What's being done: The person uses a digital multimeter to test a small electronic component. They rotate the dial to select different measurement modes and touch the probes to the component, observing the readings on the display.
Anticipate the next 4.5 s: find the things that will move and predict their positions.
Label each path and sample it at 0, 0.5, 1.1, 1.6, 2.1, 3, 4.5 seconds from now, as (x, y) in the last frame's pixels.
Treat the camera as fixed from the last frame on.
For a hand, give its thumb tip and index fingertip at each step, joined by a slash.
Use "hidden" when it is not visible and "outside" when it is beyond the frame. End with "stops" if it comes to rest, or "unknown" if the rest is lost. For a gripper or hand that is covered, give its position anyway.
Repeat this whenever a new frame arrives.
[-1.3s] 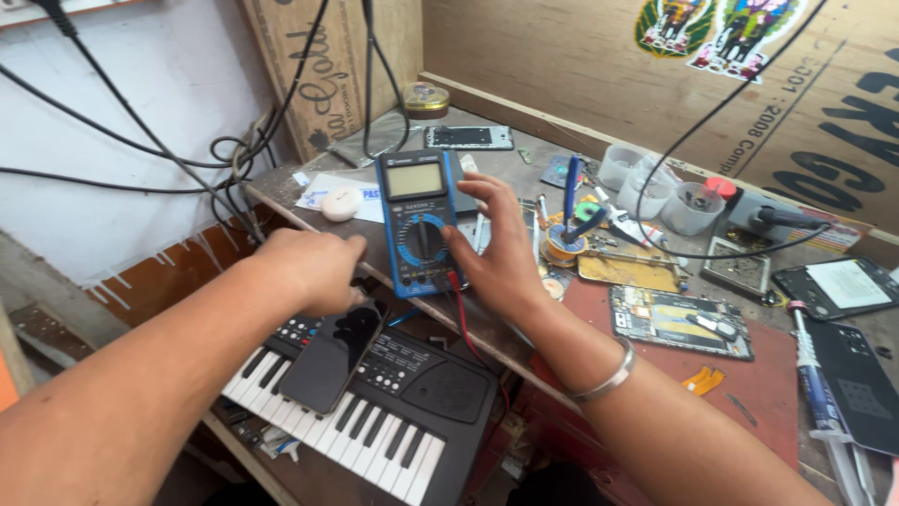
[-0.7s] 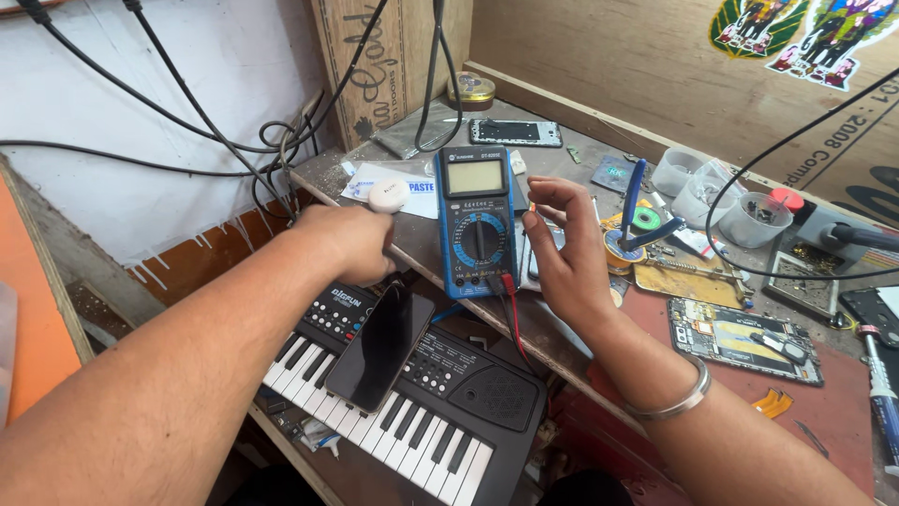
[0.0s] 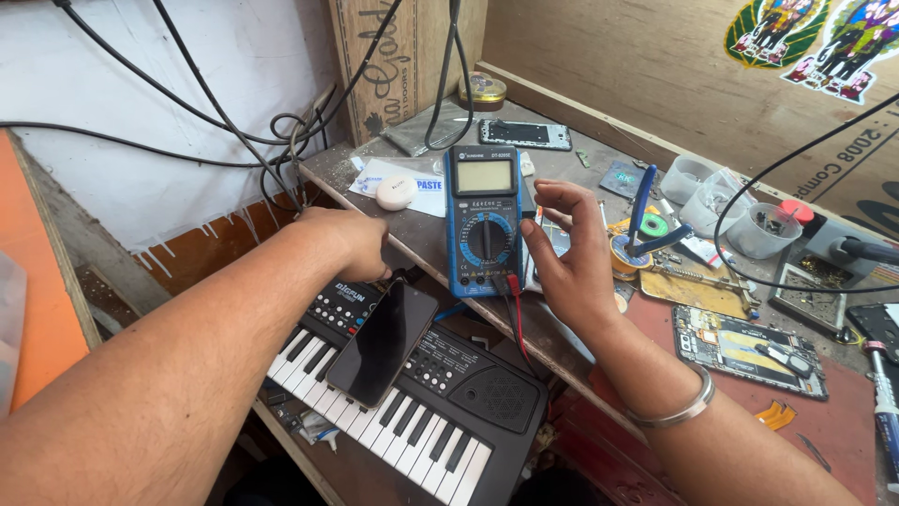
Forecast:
left hand: (384, 277)/(373, 245) (387, 286)/(374, 256) (389, 288)/(377, 253) (391, 290)/(382, 253) (395, 296)/(389, 254) (406, 310)/(410, 276) (337, 252)/(352, 234)

